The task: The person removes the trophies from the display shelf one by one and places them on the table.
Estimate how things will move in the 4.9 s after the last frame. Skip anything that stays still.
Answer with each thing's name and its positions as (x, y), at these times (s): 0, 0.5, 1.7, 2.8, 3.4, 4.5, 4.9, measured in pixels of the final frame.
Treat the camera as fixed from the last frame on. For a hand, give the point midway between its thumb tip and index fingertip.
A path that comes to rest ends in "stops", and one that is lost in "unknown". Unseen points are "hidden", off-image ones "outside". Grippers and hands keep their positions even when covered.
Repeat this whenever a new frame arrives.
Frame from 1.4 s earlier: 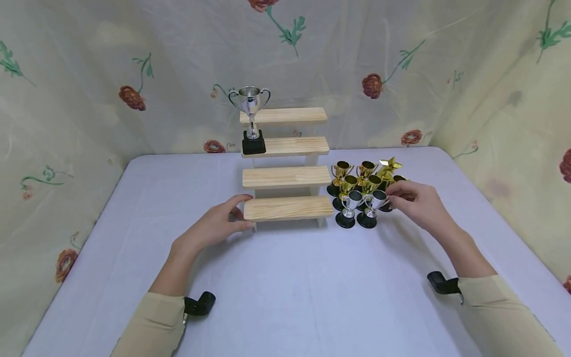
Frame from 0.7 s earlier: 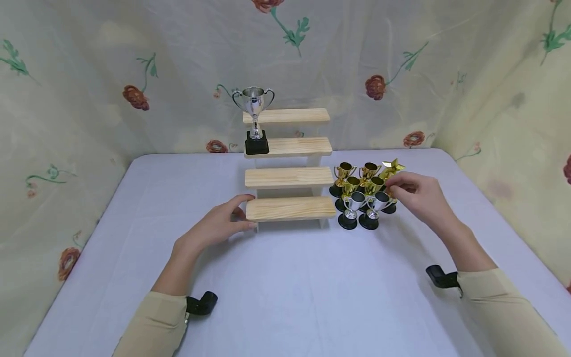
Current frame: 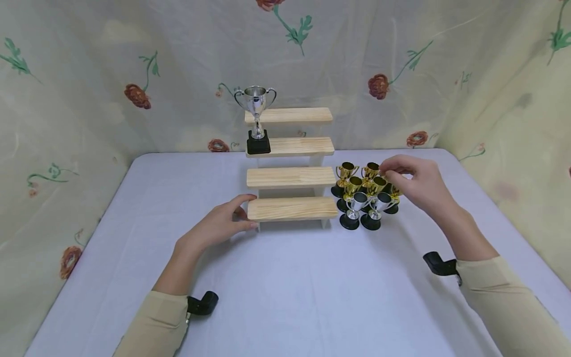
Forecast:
right hand: (387, 172) (372, 166) (342, 149) (323, 148) (311, 145) (296, 142) (292, 141)

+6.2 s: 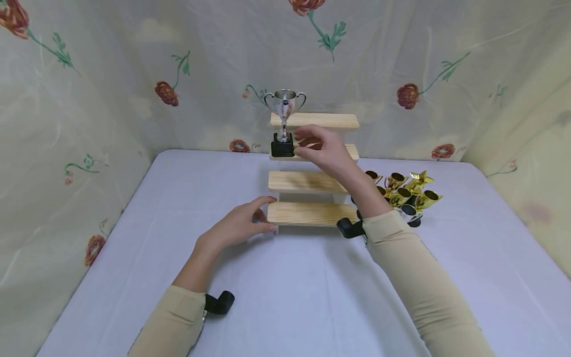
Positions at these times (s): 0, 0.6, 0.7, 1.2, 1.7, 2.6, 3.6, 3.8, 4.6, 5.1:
large silver trophy with square black base: (284, 122) (284, 122) (284, 123) (284, 123) (284, 124) (290, 127) (320, 132) (326, 135) (343, 139) (357, 145)
right hand: (304, 144) (298, 143) (297, 143) (297, 143) (296, 145) (305, 147) (332, 153) (338, 154) (351, 157) (361, 164)

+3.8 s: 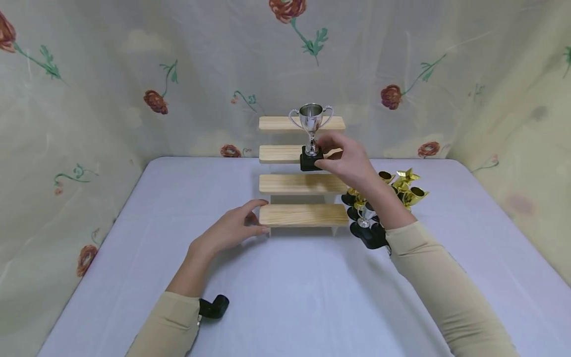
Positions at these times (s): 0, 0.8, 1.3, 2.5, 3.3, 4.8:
large silver trophy with square black base: (311, 137) (328, 140) (342, 145) (365, 155) (382, 161) (412, 175)
right hand: (324, 155) (337, 157) (347, 163) (367, 172) (383, 180) (409, 191)

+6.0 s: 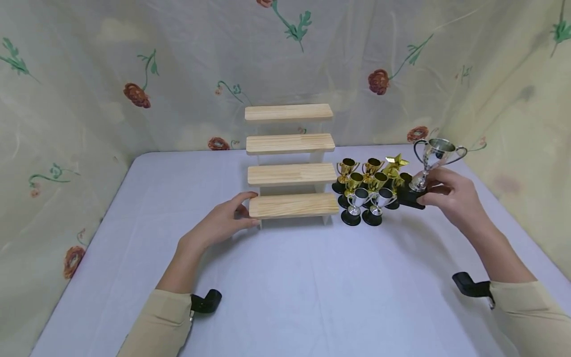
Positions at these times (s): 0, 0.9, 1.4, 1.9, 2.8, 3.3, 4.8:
large silver trophy with square black base: (425, 173) (429, 184) (419, 194) (412, 199) (406, 200) stops
right hand: (421, 188) (424, 199) (418, 205) (412, 208) (407, 209) (409, 209) (431, 172)

